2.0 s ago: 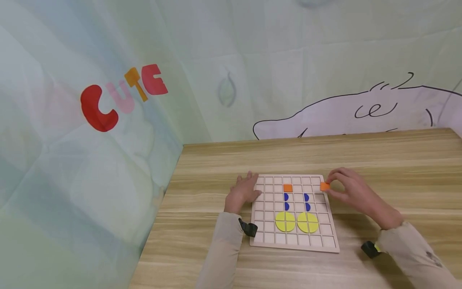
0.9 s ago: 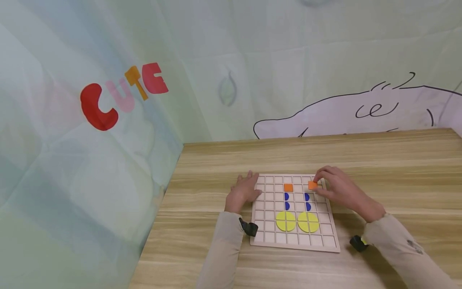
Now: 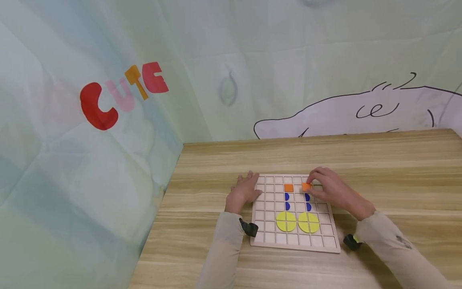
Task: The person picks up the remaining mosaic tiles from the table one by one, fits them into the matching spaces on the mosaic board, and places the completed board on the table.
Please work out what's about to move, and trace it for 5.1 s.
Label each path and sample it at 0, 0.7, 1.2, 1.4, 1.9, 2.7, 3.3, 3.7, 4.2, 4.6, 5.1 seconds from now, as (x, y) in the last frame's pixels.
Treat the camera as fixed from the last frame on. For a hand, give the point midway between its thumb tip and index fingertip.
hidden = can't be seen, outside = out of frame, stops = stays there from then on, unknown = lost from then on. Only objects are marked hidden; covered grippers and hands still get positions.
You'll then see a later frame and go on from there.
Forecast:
right hand: (297, 188) (293, 188) (290, 189) (289, 189) (289, 189) (290, 186) (299, 187) (311, 184) (329, 186) (337, 189) (343, 195)

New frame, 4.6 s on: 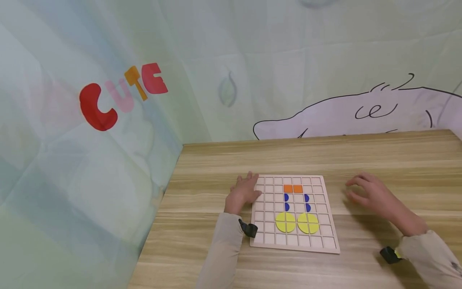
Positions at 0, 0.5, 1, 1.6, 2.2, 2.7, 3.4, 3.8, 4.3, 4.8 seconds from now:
orange square mosaic tile: hidden (354, 196) (354, 197) (354, 197) (353, 195) (348, 192) (335, 188) (327, 187) (315, 188) (308, 188)
right hand: (336, 190) (342, 196) (344, 197) (344, 198) (344, 196) (339, 194) (326, 190) (319, 188) (307, 189) (299, 189)

